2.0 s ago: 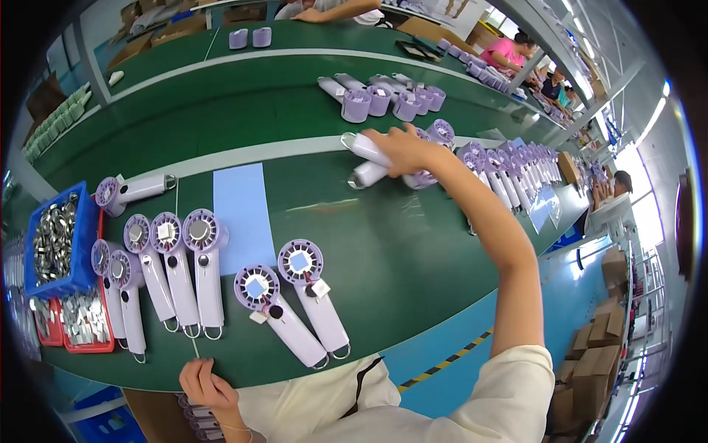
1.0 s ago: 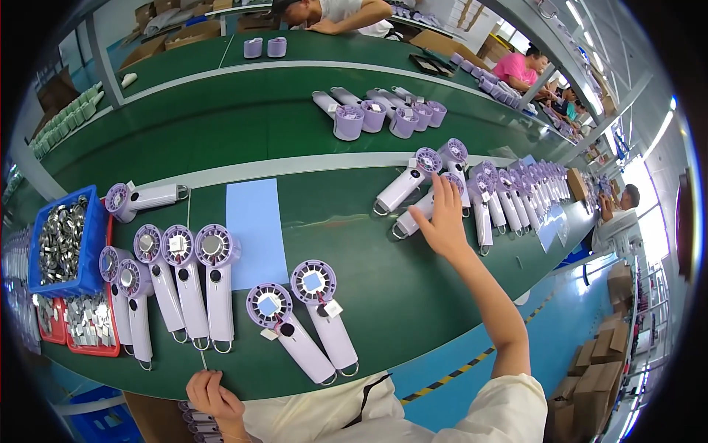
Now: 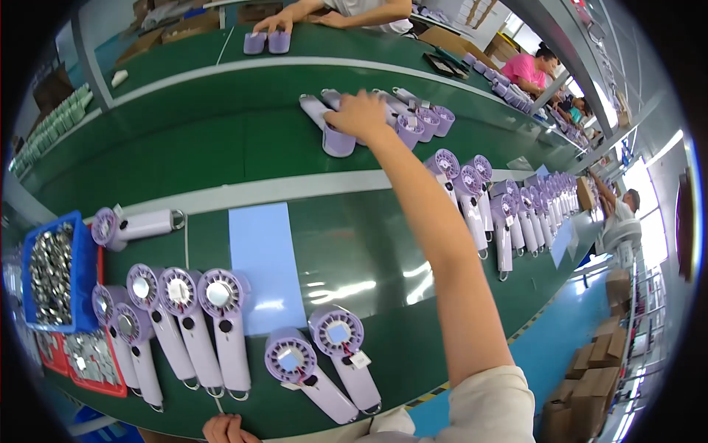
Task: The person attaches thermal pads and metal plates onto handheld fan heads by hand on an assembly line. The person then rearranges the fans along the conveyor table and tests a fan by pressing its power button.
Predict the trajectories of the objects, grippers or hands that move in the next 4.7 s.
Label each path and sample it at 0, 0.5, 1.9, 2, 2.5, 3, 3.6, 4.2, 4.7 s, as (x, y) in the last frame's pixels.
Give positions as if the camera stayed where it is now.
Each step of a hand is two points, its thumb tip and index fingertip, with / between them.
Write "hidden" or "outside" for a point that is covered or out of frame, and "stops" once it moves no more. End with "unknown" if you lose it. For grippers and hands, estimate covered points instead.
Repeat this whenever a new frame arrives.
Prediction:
pair of lilac handheld fans: (341, 124) (333, 126) (514, 284) (513, 287) (521, 291) stops
pair of lilac handheld fans: (407, 120) (407, 120) (407, 120) (407, 120) (353, 122) (328, 124) (436, 275) (452, 262) (451, 267)
left hand: (240, 430)/(233, 418) (237, 425)/(235, 413) (231, 418)/(225, 405) (231, 419)/(224, 405) (241, 425)/(235, 413) (238, 426)/(229, 410) (232, 420)/(224, 406) (236, 422)/(229, 408) (243, 426)/(235, 412)
right hand: (333, 118)/(351, 104) (304, 137)/(319, 117) (520, 303)/(515, 286) (507, 304)/(502, 282) (329, 113)/(343, 101) (310, 151)/(322, 119) (430, 301)/(436, 264) (437, 259)/(458, 237) (461, 197)/(462, 188)

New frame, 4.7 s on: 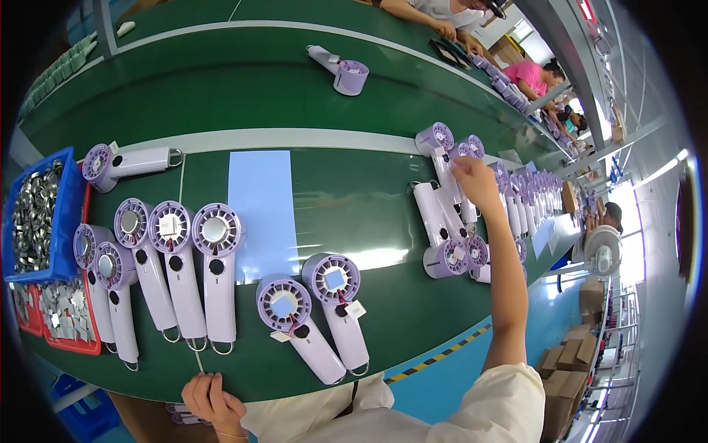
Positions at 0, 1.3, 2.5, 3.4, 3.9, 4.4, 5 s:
lilac handheld fan: (442, 162) (169, 176) (47, 151) (207, 171) (218, 160) (178, 175) (220, 179)
lilac handheld fan: (341, 70) (341, 70) (364, 105) (522, 269) (528, 255) (534, 257) (534, 257)
left hand: (222, 392)/(213, 375) (183, 203)/(193, 159) (59, 187)/(58, 134) (203, 170)/(204, 148) (220, 185)/(212, 148) (198, 204)/(186, 151) (257, 234)/(227, 160)
right hand: (452, 168)/(453, 161) (291, 278)/(284, 152) (364, 138)/(388, 101) (523, 255)/(535, 267) (528, 247)/(545, 241) (381, 194)/(401, 131) (256, 190)/(265, 92)

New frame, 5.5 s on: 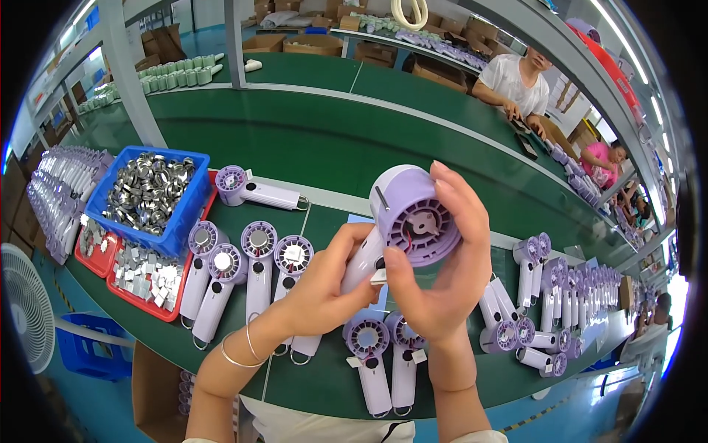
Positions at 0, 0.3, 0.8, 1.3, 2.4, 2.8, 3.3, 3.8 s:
left hand: (380, 281)/(381, 233) (384, 281)/(385, 237) (381, 286)/(383, 239) (377, 276)/(377, 238) (384, 290)/(379, 240) (379, 298)/(376, 246) (383, 297)/(381, 247) (386, 299)/(383, 249)
right hand: (396, 246)/(440, 182) (398, 243)/(437, 179) (413, 266)/(435, 194) (369, 266)/(369, 246) (469, 331)/(457, 210) (465, 347)/(442, 212) (468, 354)/(449, 197) (464, 336)/(441, 192)

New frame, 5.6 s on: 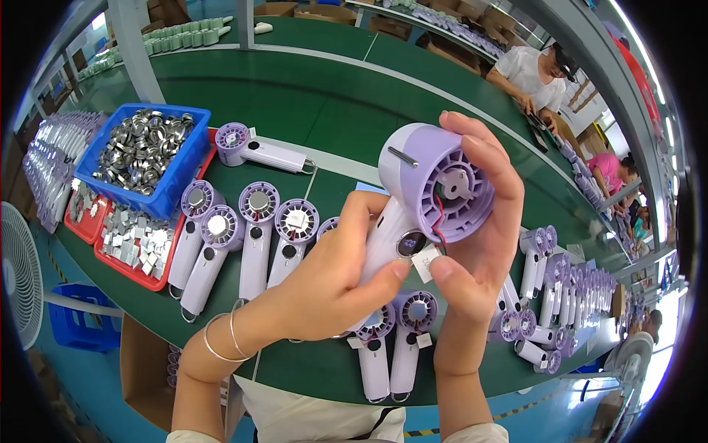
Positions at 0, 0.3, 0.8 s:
left hand: (403, 265)/(391, 214) (400, 264)/(398, 229) (403, 267)/(400, 231)
right hand: (434, 288)/(469, 141) (441, 289)/(461, 140) (439, 304)/(463, 142)

